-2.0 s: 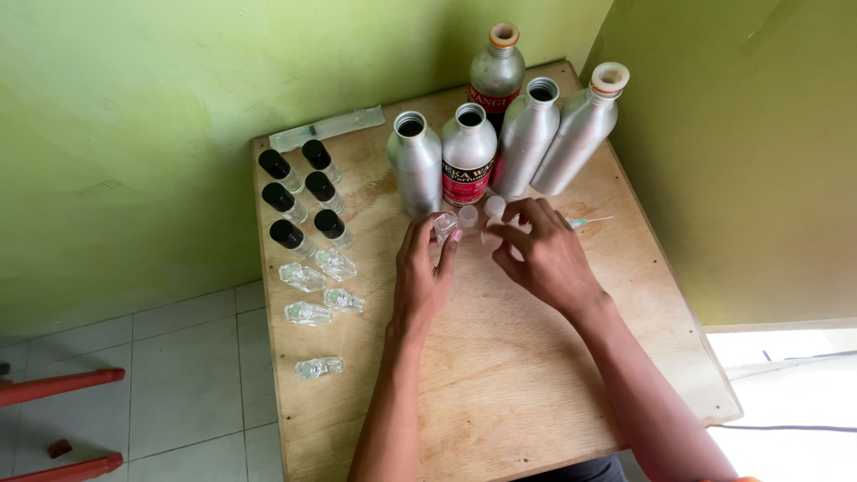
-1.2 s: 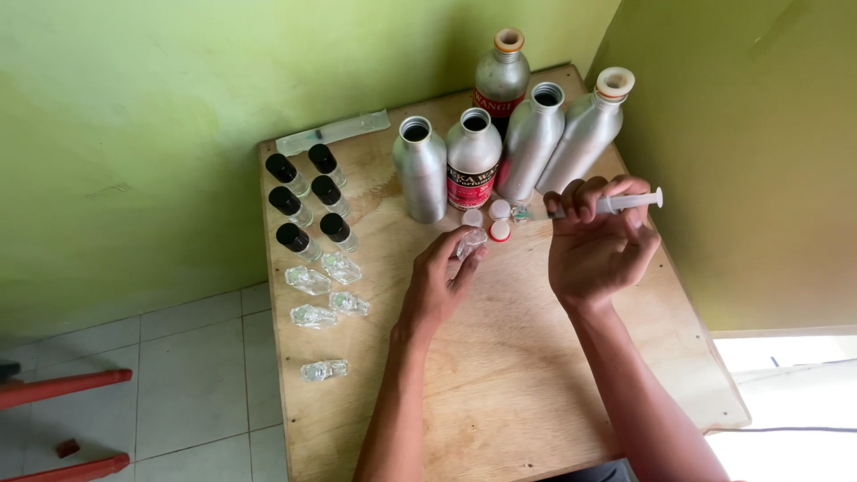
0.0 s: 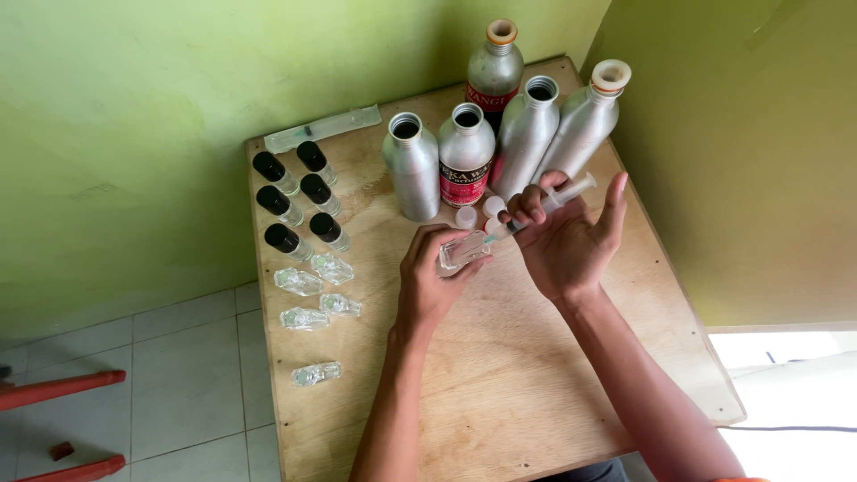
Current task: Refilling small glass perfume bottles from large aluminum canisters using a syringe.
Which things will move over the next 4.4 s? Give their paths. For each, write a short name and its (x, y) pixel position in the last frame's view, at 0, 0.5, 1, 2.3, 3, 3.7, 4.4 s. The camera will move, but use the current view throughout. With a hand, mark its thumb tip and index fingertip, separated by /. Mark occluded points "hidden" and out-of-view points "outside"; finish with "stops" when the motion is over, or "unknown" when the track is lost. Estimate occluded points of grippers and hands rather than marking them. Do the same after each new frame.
small clear glass perfume bottle: (463, 250) (478, 262) stops
plastic syringe with green needle hub: (546, 205) (561, 232) (572, 231) (560, 231) (567, 238) (564, 235) (556, 231)
left hand: (488, 257)/(467, 232) (496, 268)/(482, 245) (486, 267)/(473, 253) (491, 269)/(480, 243) (499, 273)/(492, 232) (492, 265)/(495, 240) (493, 266)/(490, 232)
right hand: (625, 186)/(542, 180) (618, 202)/(574, 243) (637, 201)/(594, 241) (623, 203)/(574, 241) (622, 208)/(577, 249) (621, 207)/(584, 248) (618, 200)/(572, 241)

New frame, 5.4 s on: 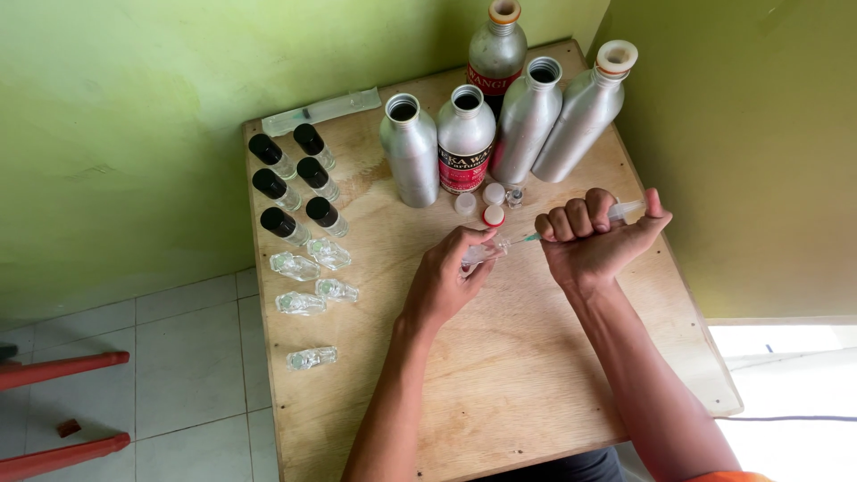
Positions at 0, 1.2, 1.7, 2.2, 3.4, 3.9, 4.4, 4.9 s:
plastic syringe with green needle hub: (589, 220) (557, 207) (584, 219) (556, 197) (595, 208) (557, 208) (582, 223) (548, 205)
left hand: (495, 255)/(494, 236) (499, 258)/(498, 221) (499, 258)/(505, 224) (512, 258)/(495, 216) (517, 265)/(520, 230) (499, 253)/(498, 215) (504, 259)/(508, 221) (505, 250)/(494, 217)
right hand: (650, 190)/(606, 232) (625, 181)/(568, 211) (635, 188)/(600, 227) (592, 183)/(557, 181) (639, 181)/(614, 161) (636, 181)/(569, 216) (632, 192)/(602, 230) (601, 181)/(568, 170)

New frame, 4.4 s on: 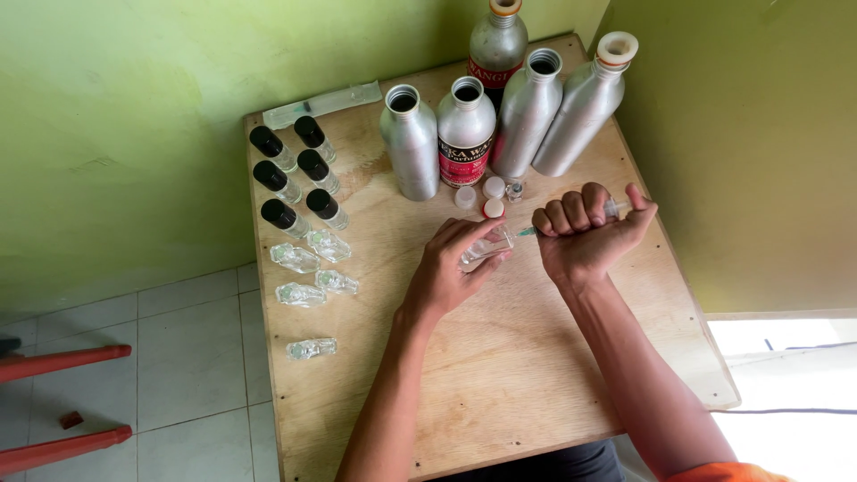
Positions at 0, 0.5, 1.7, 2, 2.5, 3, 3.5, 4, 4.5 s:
small clear glass perfume bottle: (485, 248) (474, 239) (499, 253) (502, 253) (494, 246) (495, 246) (480, 241) (476, 247) (466, 240)
plastic syringe with green needle hub: (581, 218) (548, 200) (583, 207) (590, 209) (582, 210) (588, 217) (544, 206) (524, 200) (584, 163)
left hand: (503, 254)/(507, 216) (504, 245)/(494, 212) (516, 263)/(519, 235) (518, 260)/(520, 235) (508, 255)/(513, 226) (507, 254)/(513, 227) (497, 243)/(500, 210) (497, 241)/(502, 221) (489, 236)/(476, 206)
right hand: (632, 186)/(602, 226) (601, 176)/(568, 165) (614, 183)/(589, 178) (632, 182)/(605, 173) (633, 176)/(600, 211) (637, 184)/(612, 216) (617, 183)/(542, 185) (559, 183)/(515, 184) (628, 151)/(576, 140)

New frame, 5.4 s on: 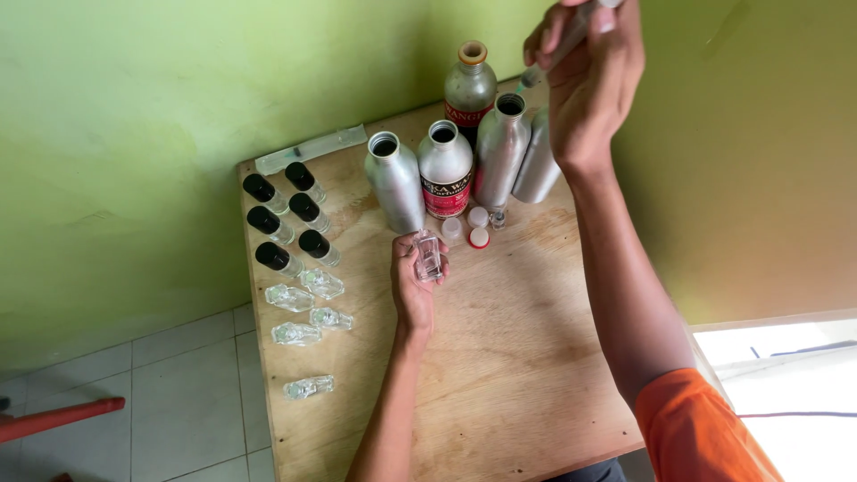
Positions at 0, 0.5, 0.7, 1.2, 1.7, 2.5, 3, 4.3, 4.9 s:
plastic syringe with green needle hub: (565, 40) (519, 69) (519, 75) (515, 76) (522, 63) (521, 62) (513, 62) (518, 49) hidden
right hand: (604, 11)/(570, 12) (533, 43)/(508, 47) (529, 64)/(505, 66) (525, 61)/(502, 72) (535, 50)/(508, 65) (540, 46)/(510, 63) (529, 48)/(503, 65) (529, 42)/(509, 18) (529, 41)/(503, 32)

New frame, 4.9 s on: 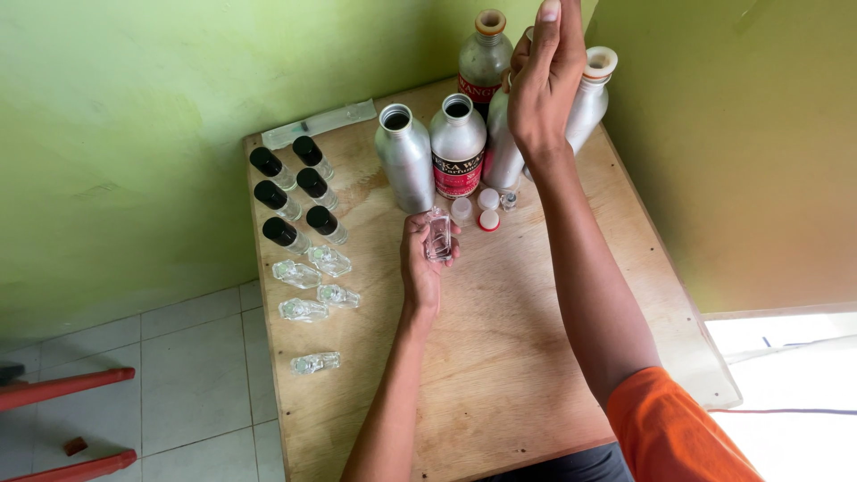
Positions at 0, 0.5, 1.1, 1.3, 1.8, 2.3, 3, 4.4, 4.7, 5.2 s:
small clear glass perfume bottle: (438, 236) (435, 233) (435, 234) (437, 233) (436, 232) (435, 232) (435, 233) (435, 233) (441, 232) (460, 250)
plastic syringe with green needle hub: hidden hidden (554, 26) hidden hidden hidden hidden (560, 32) (668, 90) (581, 178)
left hand: (424, 229)/(433, 222) (422, 226)/(431, 219) (422, 225)/(431, 219) (424, 225)/(434, 219) (423, 225)/(432, 218) (422, 225)/(431, 218) (422, 224)/(434, 218) (421, 225)/(430, 219) (429, 224)/(438, 218) (450, 238)/(467, 240)
right hand: (555, 8)/outside (540, 6)/(520, 24) outside/(571, 16) outside/(557, 21) outside/(543, 21) outside/(540, 25) outside/(542, 31) outside/(577, 19) (657, 84)/(764, 51) (587, 179)/(615, 153)

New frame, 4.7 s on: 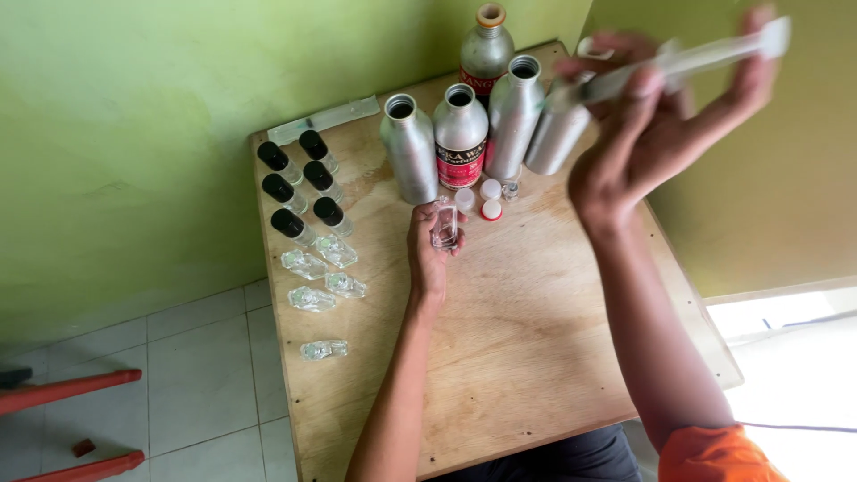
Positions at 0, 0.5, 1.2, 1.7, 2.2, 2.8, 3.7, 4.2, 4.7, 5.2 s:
small clear glass perfume bottle: (445, 225) (464, 241) (467, 244) (477, 225) (486, 228) (483, 231) (484, 226) (481, 232) stops
plastic syringe with green needle hub: (663, 70) (582, 164) (578, 178) (563, 164) (571, 185) (592, 186) (561, 180) (560, 189) (576, 195) (562, 185)
left hand: (433, 217)/(442, 211) (454, 230)/(471, 232) (459, 232)/(475, 227) (495, 231)/(485, 201) (503, 235)/(498, 203) (499, 236)/(487, 213) (506, 232)/(498, 199) (502, 239)/(502, 207) (502, 238)/(494, 197) (510, 242)/(498, 220)
right hand: (652, 64)/(753, 27) (587, 165)/(614, 138) (580, 176)/(622, 147) (586, 156)/(568, 131) (640, 157)/(580, 200) (657, 151)/(612, 195) (627, 153)/(570, 191) (621, 155)/(571, 199) (634, 160)/(591, 206) (621, 152)/(573, 198)

